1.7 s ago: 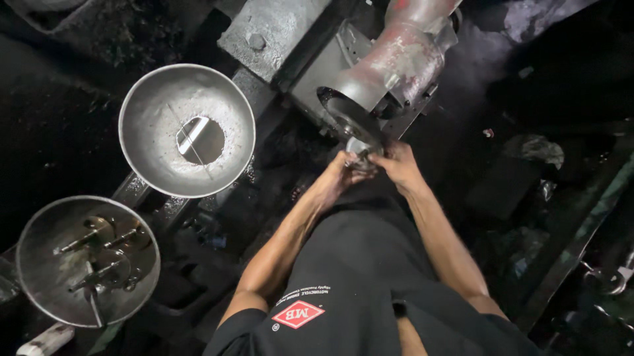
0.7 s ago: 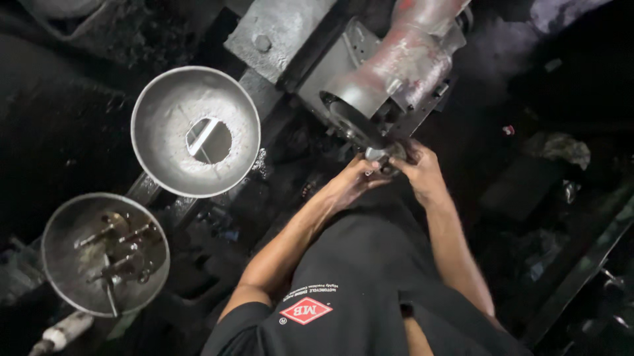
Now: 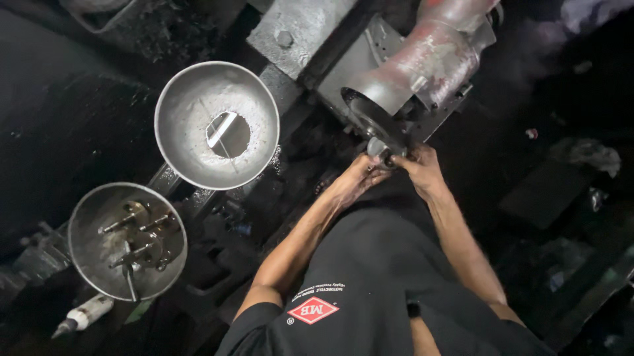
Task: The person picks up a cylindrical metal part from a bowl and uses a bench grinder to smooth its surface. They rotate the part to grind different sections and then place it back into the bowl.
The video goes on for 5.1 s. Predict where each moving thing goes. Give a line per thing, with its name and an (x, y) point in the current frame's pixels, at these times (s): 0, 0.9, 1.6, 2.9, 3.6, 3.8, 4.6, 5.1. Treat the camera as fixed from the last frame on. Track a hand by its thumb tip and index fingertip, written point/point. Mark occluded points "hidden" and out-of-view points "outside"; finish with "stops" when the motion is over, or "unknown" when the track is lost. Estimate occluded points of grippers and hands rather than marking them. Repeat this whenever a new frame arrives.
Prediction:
metal disc with shaft (crankshaft half): (383, 154) (384, 150) (391, 156) (394, 154) (411, 152) (385, 151) (384, 151) (389, 153)
left hand: (378, 160)/(387, 154) (375, 151)/(385, 147) (381, 156)/(390, 149) (385, 156)/(392, 149) (392, 156)/(404, 150) (375, 154)/(392, 155) (370, 150)/(386, 147) (364, 148)/(389, 148)
right hand: (394, 160)/(394, 142) (394, 151)/(396, 145) (400, 160)/(401, 150) (404, 161)/(406, 148) (412, 156)/(412, 147) (396, 153)/(393, 151) (393, 152)/(393, 146) (397, 156)/(400, 141)

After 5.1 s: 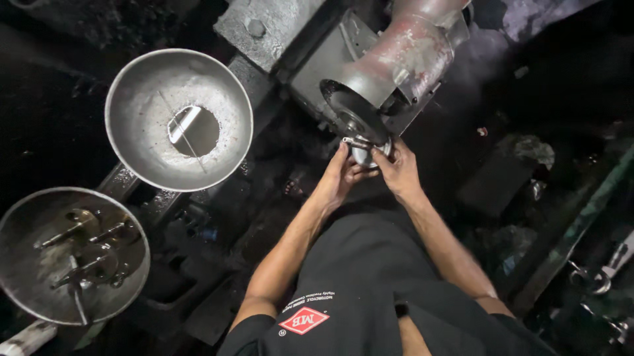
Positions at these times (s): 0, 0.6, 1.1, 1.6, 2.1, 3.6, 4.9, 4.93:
metal disc with shaft (crankshaft half): (368, 150) (370, 147) (381, 145) (411, 153) (381, 154) (382, 162) (361, 159) (348, 160)
left hand: (343, 145)/(367, 145) (342, 148)/(367, 136) (347, 147)/(370, 137) (386, 155)/(407, 148) (349, 152)/(377, 146) (362, 159)/(381, 159) (321, 159)/(346, 167) (307, 168)/(330, 175)
right hand: (375, 153)/(377, 138) (376, 148)/(381, 129) (384, 147)/(391, 130) (412, 163)/(424, 149) (379, 163)/(377, 151) (377, 173)/(389, 152) (362, 169)/(365, 153) (351, 175)/(355, 153)

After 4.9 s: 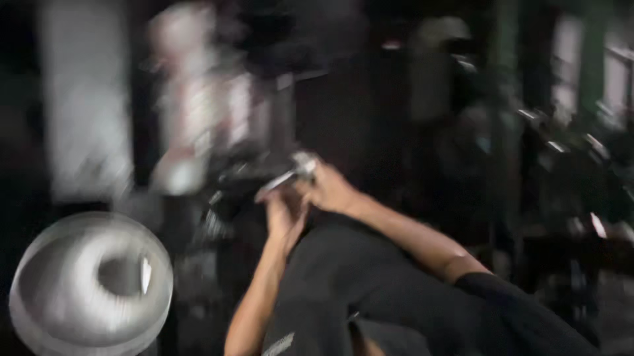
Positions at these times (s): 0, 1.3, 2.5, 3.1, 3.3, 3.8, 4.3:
metal disc with shaft (crankshaft half): (299, 169) (226, 346) (242, 354) (249, 354) outside (297, 184) (315, 147)
left hand: (265, 190)/(291, 187) (223, 347)/(235, 329) outside/(252, 337) outside/(260, 336) outside/(265, 336) (266, 209)/(294, 197) (273, 165)/(314, 139)
right hand: (301, 186)/(299, 162) (241, 351)/(221, 344) (252, 354)/(234, 354) (259, 354)/(242, 354) outside (299, 192)/(291, 173) (316, 156)/(318, 121)

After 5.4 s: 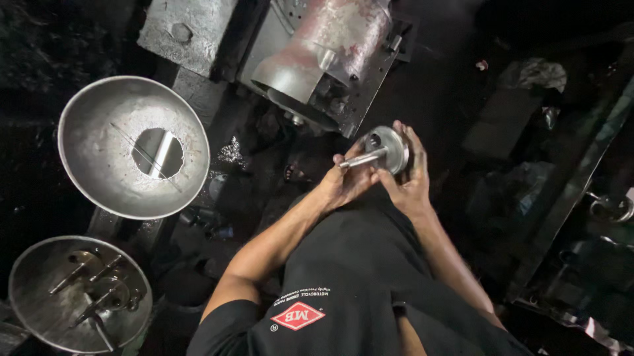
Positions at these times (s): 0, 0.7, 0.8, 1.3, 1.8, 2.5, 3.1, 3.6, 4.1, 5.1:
metal disc with shaft (crankshaft half): (382, 152) (331, 129) (333, 128) (355, 130) (371, 149) (332, 125) (356, 127) (356, 145) (336, 131) (351, 135)
left hand: (333, 163)/(377, 138) (286, 140)/(327, 122) (288, 138)/(330, 122) (313, 133)/(353, 127) (324, 155)/(366, 136) (287, 140)/(334, 124) (312, 135)/(361, 126) (316, 159)/(351, 136) (291, 141)/(335, 127) (308, 151)/(348, 133)
right hand: (378, 166)/(405, 127) (330, 138)/(334, 120) (331, 136)/(337, 119) (351, 141)/(356, 118) (364, 159)/(378, 121) (331, 135)/(338, 109) (355, 136)/(363, 112) (354, 157)/(360, 120) (333, 138)/(339, 106) (351, 150)/(351, 121)

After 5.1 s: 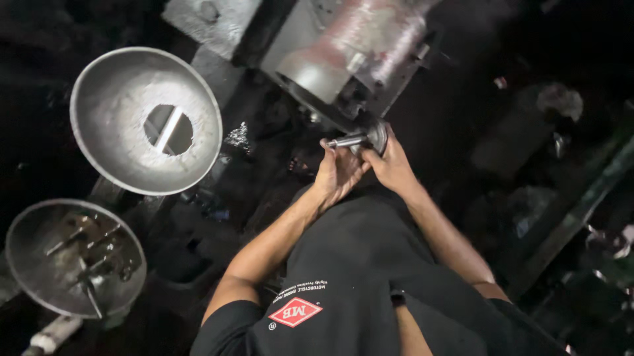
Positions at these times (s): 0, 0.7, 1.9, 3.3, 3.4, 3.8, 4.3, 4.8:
metal disc with shaft (crankshaft half): (368, 137) (372, 132) (358, 127) (363, 130) (370, 134) (387, 154) (345, 133) (369, 136)
left hand: (323, 148)/(365, 135) (326, 133)/(374, 135) (312, 135)/(356, 128) (320, 135)/(363, 135) (325, 134)/(371, 137) (339, 157)/(383, 143) (299, 142)/(343, 134) (331, 136)/(369, 139)
right hand: (365, 152)/(368, 123) (372, 146)/(387, 121) (355, 142)/(366, 118) (359, 144)/(371, 120) (365, 146)/(378, 125) (381, 173)/(412, 142) (341, 145)/(341, 130) (365, 150)/(375, 128)

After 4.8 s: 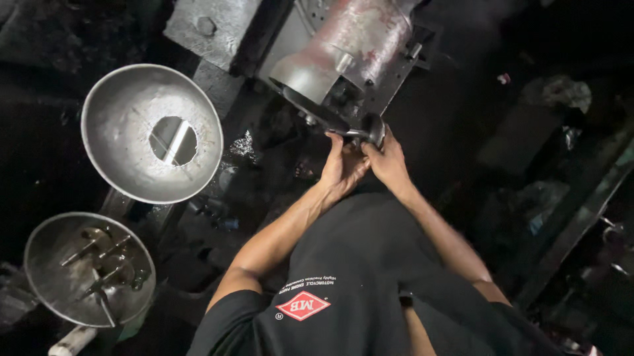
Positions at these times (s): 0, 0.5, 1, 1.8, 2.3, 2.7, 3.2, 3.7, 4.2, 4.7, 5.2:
metal disc with shaft (crankshaft half): (369, 132) (357, 151) (360, 147) (319, 196) (311, 238) (336, 292) (275, 315) (203, 331) outside (54, 318) (13, 326)
dark-handled cleaning brush: (100, 294) (100, 294) (100, 294) (100, 294) (100, 294) (100, 294) (100, 294) (100, 294) (83, 251) outside outside
left hand: (330, 133)/(369, 134) (370, 148)/(377, 148) (362, 136)/(372, 140) (323, 179)/(329, 177) (308, 216)/(322, 205) (308, 277)/(330, 250) (261, 308)/(254, 281) (193, 339)/(193, 325) outside (32, 339)/(37, 312) outside
right hand: (365, 145)/(374, 122) (348, 161)/(346, 142) (348, 141)/(358, 127) (315, 201)/(312, 188) (316, 255)/(312, 249) (341, 294)/(335, 291) (267, 317)/(261, 317) (115, 307)/(92, 316) (92, 248)/(82, 248) outside (2, 315)/outside

